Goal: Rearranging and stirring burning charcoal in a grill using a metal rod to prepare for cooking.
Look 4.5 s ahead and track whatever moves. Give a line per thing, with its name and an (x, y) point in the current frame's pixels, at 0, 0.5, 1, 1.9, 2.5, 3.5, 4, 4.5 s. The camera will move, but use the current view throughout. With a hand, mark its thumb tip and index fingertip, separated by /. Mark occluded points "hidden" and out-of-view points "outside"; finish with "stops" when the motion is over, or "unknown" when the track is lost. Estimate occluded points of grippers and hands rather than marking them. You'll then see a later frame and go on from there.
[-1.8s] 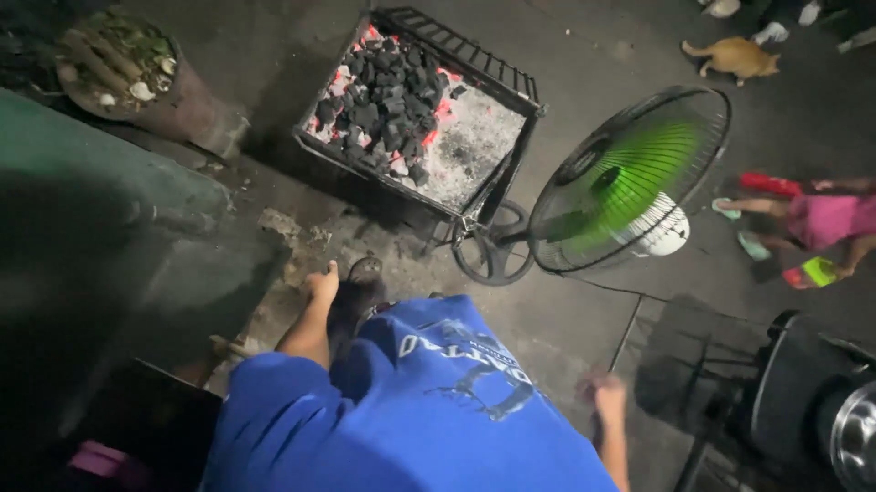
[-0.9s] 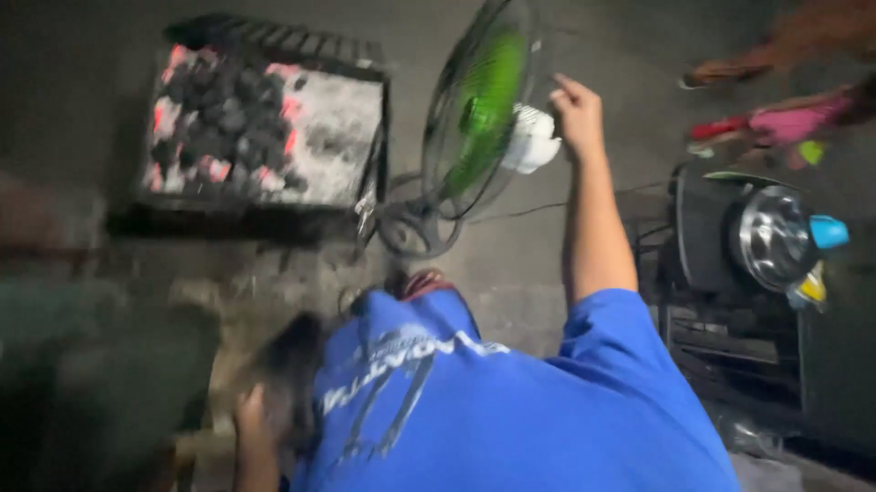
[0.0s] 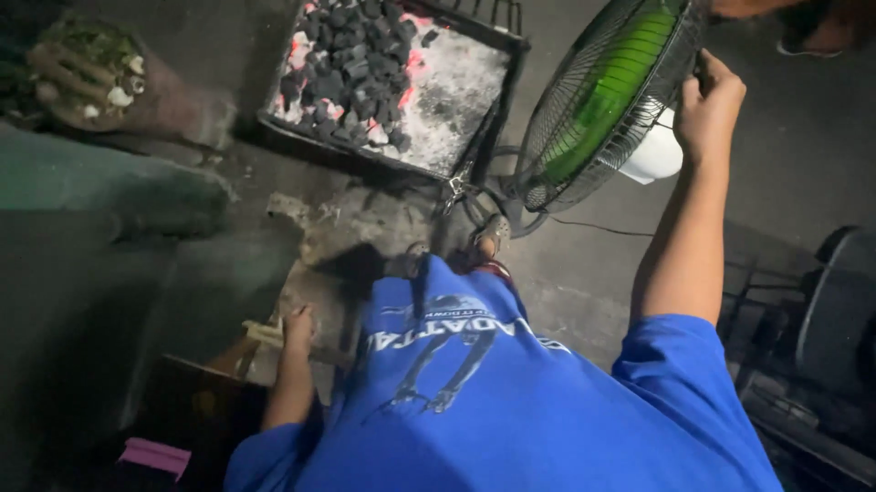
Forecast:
metal tongs: (454, 194) (454, 194) (454, 194) (457, 190) (347, 265) (294, 306) (233, 275) (226, 245)
dark metal rod: (476, 141) (476, 141) (476, 141) (476, 141) (476, 141) (469, 170) (454, 149) (362, 127)
left hand: (310, 308)/(314, 308) (343, 286)/(347, 292) (331, 320)/(338, 324) (344, 314)/(344, 312) (387, 276)/(420, 277) (287, 282)/(291, 289) (250, 271)/(249, 283) (243, 248)/(238, 260)
right hand: (690, 75)/(694, 48) (655, 96)/(664, 65) (538, 175)/(544, 160) (461, 192)/(463, 187) (421, 299)/(424, 281) (448, 214)/(447, 221) (457, 191)/(456, 190) (425, 186)/(407, 158)

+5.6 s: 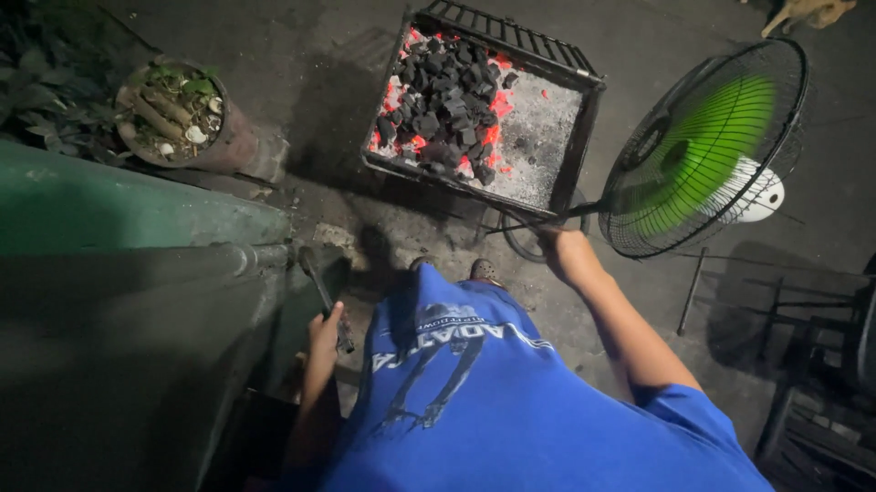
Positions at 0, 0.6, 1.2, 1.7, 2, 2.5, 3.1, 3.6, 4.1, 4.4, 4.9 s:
metal tongs: (323, 294) (329, 297) (329, 304) (326, 313) (326, 308) (322, 317) (327, 307) (322, 302) (324, 306) (320, 316) (316, 324)
dark metal rod: (495, 205) (477, 199) (458, 154) (457, 162) (458, 173) (464, 156) (517, 151) (514, 151) (506, 114) (520, 125) (515, 117)
left hand: (350, 298)/(333, 311) (354, 296)/(333, 310) (349, 310)/(329, 323) (348, 319)/(333, 332) (348, 317)/(330, 330) (342, 326)/(338, 337) (347, 316)/(343, 323) (339, 312)/(339, 324) (341, 316)/(343, 329) (337, 323)/(340, 334) (330, 329)/(332, 347)
right hand: (540, 239)/(543, 239) (524, 237)/(525, 234) (495, 198)/(483, 180) (496, 202)/(481, 183) (504, 208)/(492, 192) (506, 185)/(505, 190) (547, 191)/(542, 175) (540, 193)/(533, 174) (529, 163)/(523, 138) (542, 162)/(533, 140) (534, 153)/(527, 145)

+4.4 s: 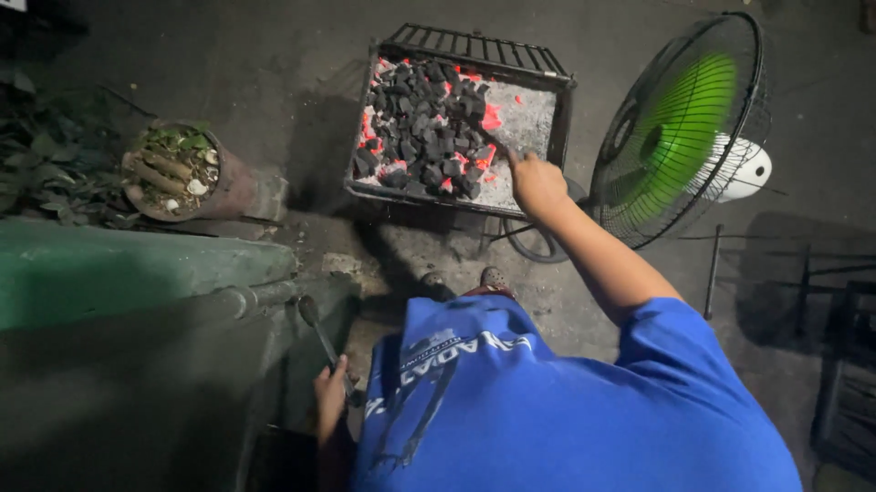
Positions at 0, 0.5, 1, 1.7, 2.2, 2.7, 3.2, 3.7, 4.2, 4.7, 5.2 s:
metal tongs: (327, 347) (324, 355) (323, 353) (319, 366) (322, 343) (328, 344) (321, 348) (323, 344) (327, 357) (321, 339) (320, 335)
dark metal rod: (489, 138) (482, 132) (478, 129) (463, 142) (432, 114) (423, 129) (477, 128) (447, 106) (448, 104) (482, 119) (448, 138)
left hand: (344, 352)/(349, 362) (338, 359)/(342, 376) (339, 361)/(343, 371) (336, 373)/(341, 381) (342, 356)/(347, 365) (347, 358)/(352, 366) (341, 358)/(343, 372) (340, 355)/(343, 362) (346, 370)/(350, 381) (340, 351)/(343, 363) (337, 345)/(342, 356)
right hand: (519, 169)/(507, 149) (511, 162)/(504, 154) (510, 161)/(505, 157) (496, 173)/(485, 161) (462, 154)/(463, 156) (461, 166)/(450, 148) (501, 175)/(495, 157) (475, 155)/(468, 131) (470, 152)/(475, 143) (513, 156)/(505, 145) (489, 179)/(473, 154)

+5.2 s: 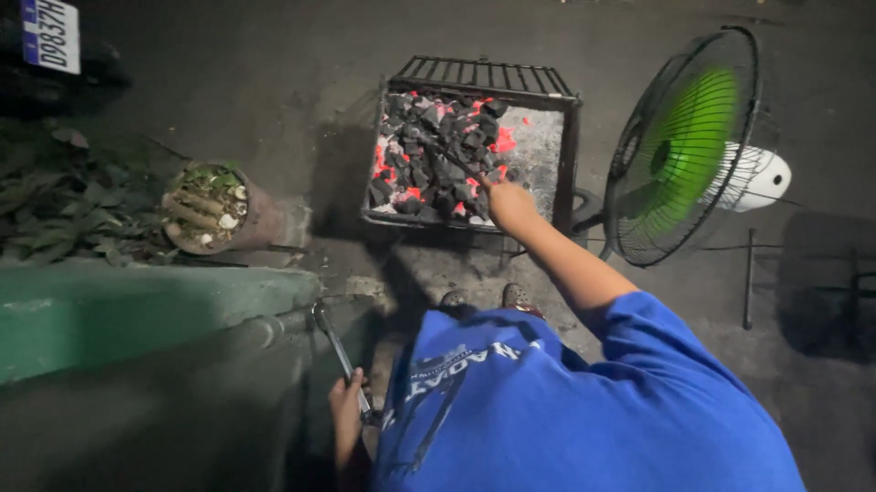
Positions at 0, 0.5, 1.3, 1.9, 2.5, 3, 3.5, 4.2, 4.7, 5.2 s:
dark metal rod: (457, 163) (448, 167) (447, 171) (425, 217) (422, 224) (429, 181) (435, 165) (440, 164) (414, 173) (446, 175)
left hand: (359, 368)/(364, 378) (362, 372)/(366, 382) (360, 373)/(362, 386) (365, 374)/(367, 381) (371, 382)/(371, 390) (365, 380)/(368, 390) (372, 362)/(368, 370) stops
right hand: (499, 200)/(482, 176) (467, 202)/(475, 188) (471, 199)/(470, 197) (471, 238)/(473, 239) (476, 240)/(480, 241) (472, 198)/(480, 201) (472, 184)/(470, 172) (476, 184)/(478, 176) (452, 202)/(455, 194) (485, 199)/(492, 194)

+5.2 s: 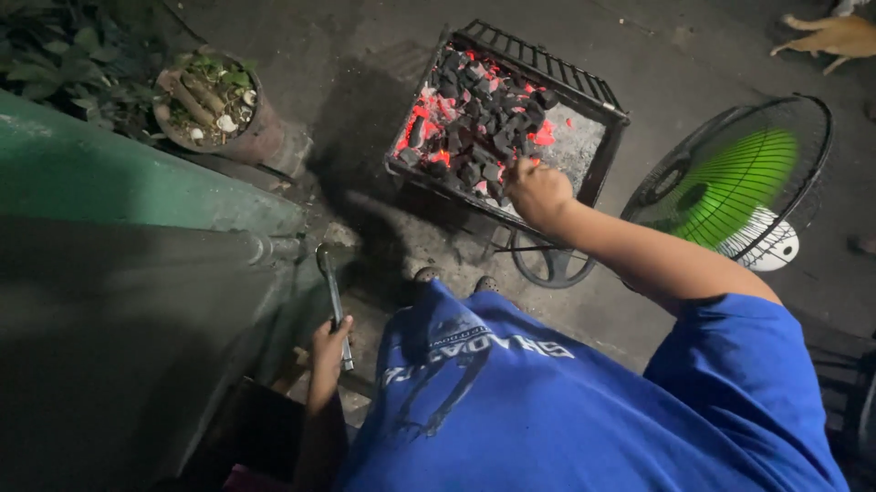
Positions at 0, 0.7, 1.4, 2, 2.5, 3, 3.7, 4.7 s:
dark metal rod: (490, 149) (538, 151) (530, 183) (502, 170) (489, 181) (461, 171) (437, 178) (438, 150)
left hand: (353, 315)/(348, 322) (353, 314)/(341, 319) (347, 310)/(326, 315) (344, 311)/(340, 318) (343, 318)/(337, 322) (344, 313)/(328, 317) (336, 322)/(331, 328) (336, 327)/(323, 332)
right hand: (520, 185)/(528, 183) (561, 193)/(567, 191) (554, 221)/(546, 212) (529, 209)/(529, 213) (515, 212)/(513, 212) (492, 196)/(491, 197) (475, 193)/(476, 201) (470, 179)/(472, 178)

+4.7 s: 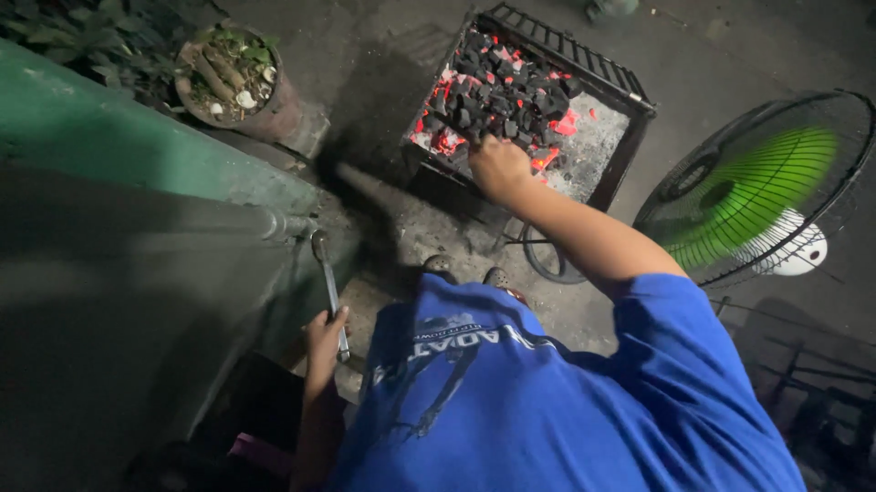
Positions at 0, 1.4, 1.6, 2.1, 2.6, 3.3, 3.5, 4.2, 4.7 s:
metal tongs: (331, 292) (328, 279) (330, 277) (342, 271) (338, 280) (340, 275) (341, 269) (339, 275) (340, 267)
dark metal rod: (457, 131) (491, 134) (503, 171) (523, 184) (557, 197) (551, 204) (536, 184) (536, 215) (569, 151)
left hand: (345, 306)/(332, 311) (341, 293)/(337, 307) (347, 295)/(332, 302) (361, 286)/(347, 288) (359, 293)/(337, 296) (363, 292)/(341, 291) (356, 282)/(348, 290) (355, 286)/(347, 294) (356, 281)/(345, 284)
right hand: (488, 163)/(490, 162) (515, 182)/(506, 155) (529, 207)/(526, 206) (541, 235)/(536, 210) (567, 265)/(565, 239) (545, 249)/(553, 232) (537, 241)/(543, 219) (543, 266)/(545, 242) (564, 208)/(575, 180)

